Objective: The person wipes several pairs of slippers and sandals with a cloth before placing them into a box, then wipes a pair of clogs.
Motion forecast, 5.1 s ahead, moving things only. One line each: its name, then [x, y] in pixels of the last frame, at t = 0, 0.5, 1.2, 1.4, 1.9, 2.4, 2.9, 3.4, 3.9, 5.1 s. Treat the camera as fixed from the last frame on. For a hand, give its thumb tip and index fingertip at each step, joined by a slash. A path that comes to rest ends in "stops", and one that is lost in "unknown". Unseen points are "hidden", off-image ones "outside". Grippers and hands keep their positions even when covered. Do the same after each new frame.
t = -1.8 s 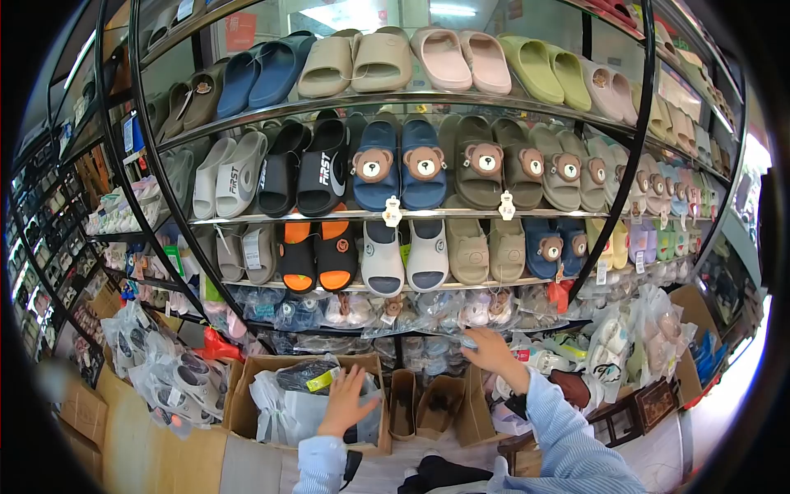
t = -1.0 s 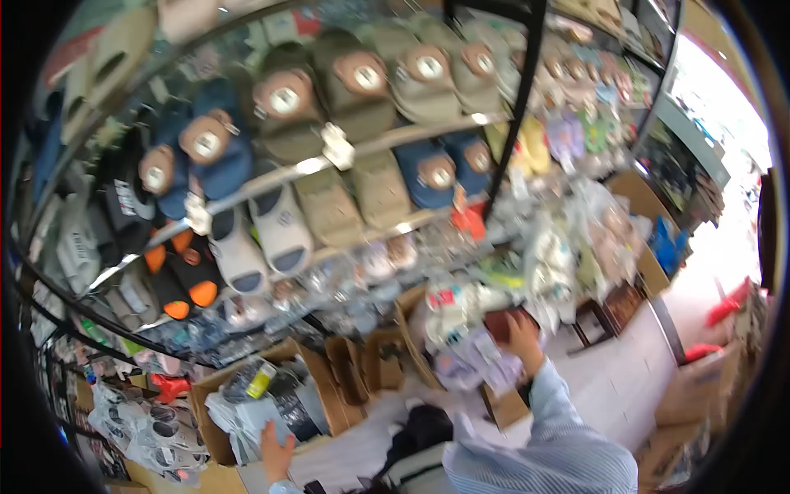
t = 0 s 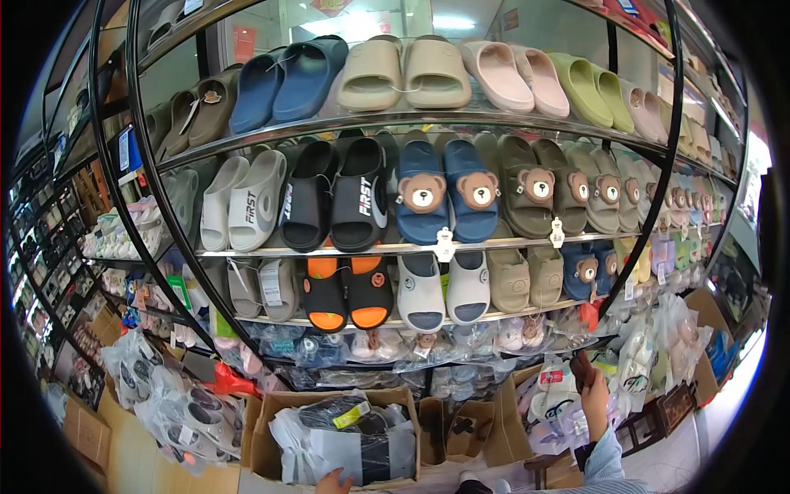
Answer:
brown cleaning cloth with black trim: [581, 370] [530, 400] [518, 412] [522, 409] [501, 419] [442, 434] [484, 343] [366, 206] [344, 217] [331, 214]
left hand: [352, 480]/[343, 469] [309, 473]/[303, 465] [325, 468]/[321, 458] [325, 469]/[322, 459] [302, 454]/[297, 443] [264, 419]/[264, 406] [303, 336]/[302, 314] [308, 271]/[304, 237] [307, 270]/[302, 238] [309, 265]/[305, 238]
right hand: [589, 384]/[595, 370] [539, 412]/[546, 402] [524, 406]/[531, 399] [533, 399]/[540, 388] [509, 412]/[516, 407] [455, 432]/[465, 427] [490, 348]/[502, 335] [379, 214]/[369, 189] [351, 239]/[345, 215] [322, 246]/[328, 214]

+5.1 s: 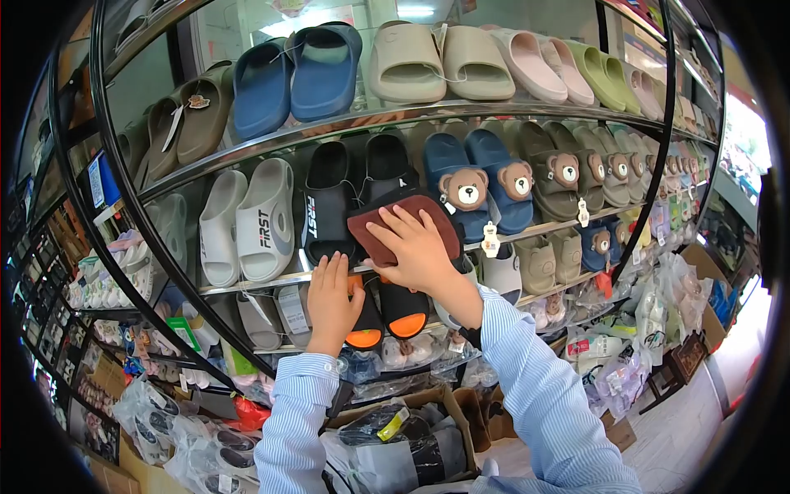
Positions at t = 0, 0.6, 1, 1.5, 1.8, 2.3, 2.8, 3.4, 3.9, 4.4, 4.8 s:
brown cleaning cloth with black trim: [405, 228] [411, 243] [402, 260] [410, 264] [405, 256] [368, 229] [351, 227] [391, 198] [387, 224] [422, 265] [431, 269]
right hand: [372, 263]/[374, 226] [380, 280]/[381, 246] [372, 290]/[373, 262] [381, 287]/[383, 259] [372, 273]/[384, 245] [343, 240]/[341, 206] [308, 252]/[317, 230] [368, 215]/[363, 180] [390, 232]/[389, 207] [398, 276]/[401, 260] [408, 285]/[410, 269]

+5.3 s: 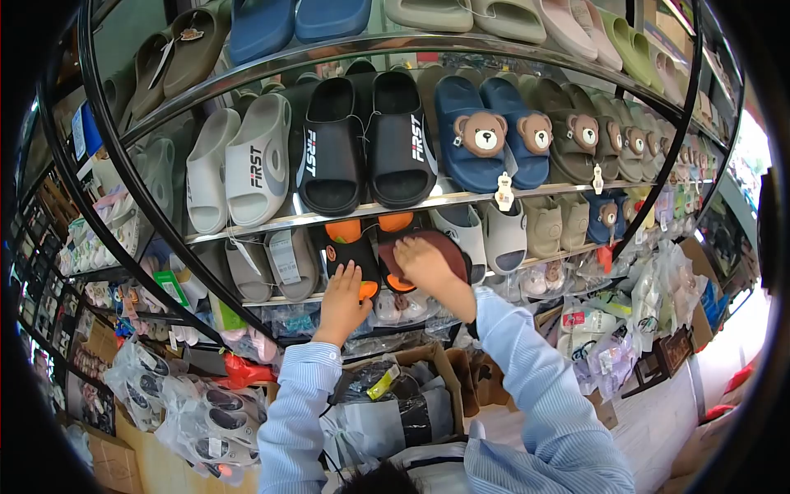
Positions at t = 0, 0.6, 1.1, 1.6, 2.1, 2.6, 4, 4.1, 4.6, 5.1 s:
brown cleaning cloth with black trim: [423, 257] [422, 252] [419, 284] [427, 302] [442, 314] [470, 290] [423, 315] [425, 302] [320, 255] [316, 273]
left hand: [366, 299]/[357, 268] [362, 296]/[361, 260] [359, 298]/[362, 266] [367, 307]/[368, 275] [385, 308]/[399, 280] [403, 296]/[407, 279] [363, 298]/[371, 278] [361, 292]/[367, 271] [310, 312]/[300, 296] [312, 315]/[302, 298]
right hand: [405, 269]/[398, 248] [402, 260]/[401, 236] [399, 295]/[398, 276] [403, 309]/[408, 304] [422, 316]/[429, 308] [461, 259]/[471, 262] [405, 295]/[416, 292] [407, 286]/[421, 281] [299, 268]/[293, 250] [292, 283]/[295, 277]

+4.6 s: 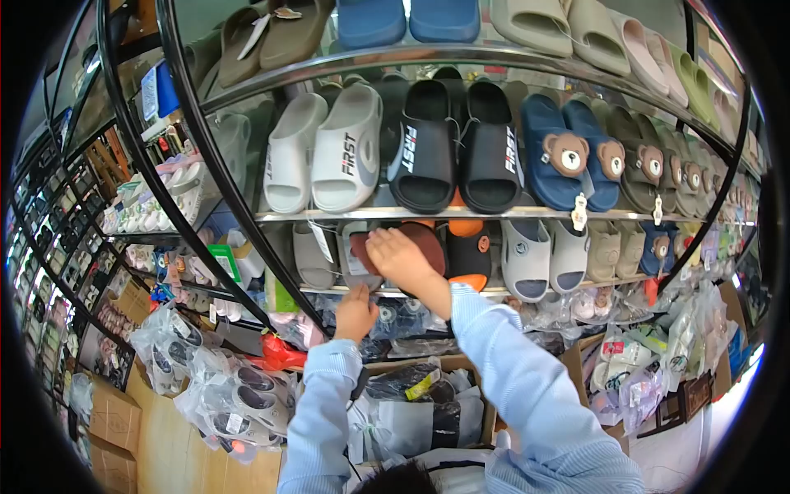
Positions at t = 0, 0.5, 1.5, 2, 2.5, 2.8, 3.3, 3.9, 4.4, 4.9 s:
brown cleaning cloth with black trim: [400, 249] [389, 268] [471, 264] [500, 251] [494, 255] [482, 280] [485, 297] [530, 270] [560, 270] [556, 290]
left hand: [373, 305]/[366, 288] [375, 308]/[367, 291] [426, 292]/[425, 260] [431, 283]/[423, 258] [434, 286]/[424, 260] [436, 287]/[423, 260] [440, 290]/[423, 260] [456, 279]/[450, 255] [488, 292]/[483, 264] [479, 304]/[476, 277]
right hand: [377, 260]/[373, 242] [363, 274]/[366, 269] [469, 267]/[469, 249] [480, 254]/[485, 239] [473, 258]/[476, 240] [465, 278]/[468, 261] [461, 287]/[470, 283] [523, 266]/[533, 253] [554, 266]/[559, 254] [538, 301]/[538, 289]

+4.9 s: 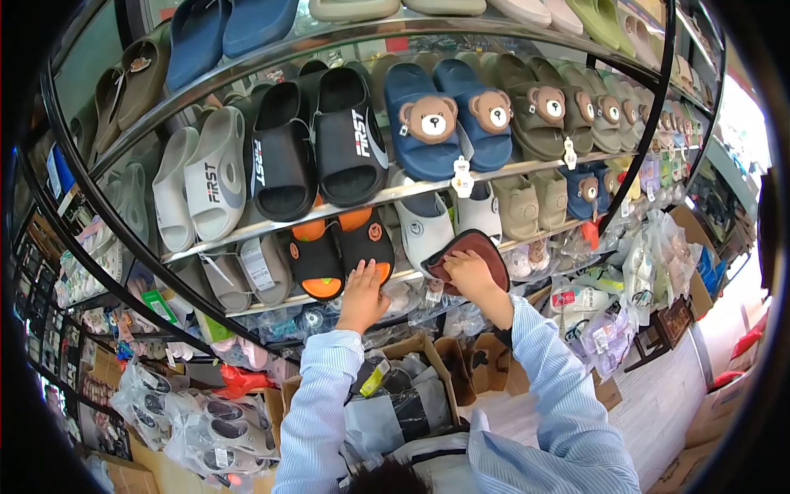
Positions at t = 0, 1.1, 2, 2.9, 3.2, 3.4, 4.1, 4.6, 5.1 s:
brown cleaning cloth with black trim: [468, 262] [498, 275] [497, 271] [494, 124] [374, 123] [369, 128] [366, 141] [295, 149] [291, 184]
left hand: [384, 294]/[375, 267] [442, 266]/[453, 243] [436, 272]/[445, 257] [382, 230]/[378, 196] [365, 228]/[354, 189] [365, 227]/[354, 192] [339, 247]/[325, 207] [303, 259]/[284, 219] [266, 266]/[254, 230]
right hand: [450, 277]/[447, 265] [488, 276]/[481, 256] [480, 268]/[478, 249] [502, 113]/[513, 86] [329, 148]/[320, 111] [336, 165]/[316, 125] [344, 125]/[348, 106] [263, 188]/[254, 164] [261, 168]/[271, 157]

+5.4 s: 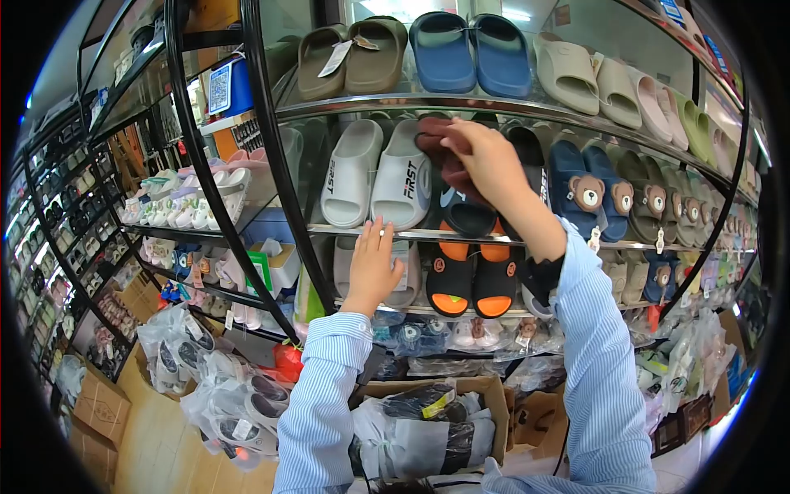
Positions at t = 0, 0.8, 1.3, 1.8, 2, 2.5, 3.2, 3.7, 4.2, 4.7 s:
brown cleaning cloth with black trim: [449, 154] [414, 180] [423, 218] [422, 221] [421, 220] [415, 224] [367, 183] [377, 217] [396, 218] [485, 205]
left hand: [396, 260]/[389, 224] [385, 257]/[388, 224] [390, 265]/[387, 232] [387, 277]/[385, 237] [388, 279]/[386, 240] [381, 292]/[381, 255] [357, 259]/[345, 226] [353, 272]/[343, 238] [369, 269]/[359, 235] [411, 263]/[407, 221]
right hand: [449, 146]/[451, 127] [376, 199]/[377, 179] [381, 233]/[389, 222] [378, 217]/[388, 214] [376, 223]/[385, 219] [386, 198]/[393, 203] [328, 204]/[330, 198] [332, 218]/[339, 215] [356, 219]/[365, 214] [458, 226]/[448, 200]

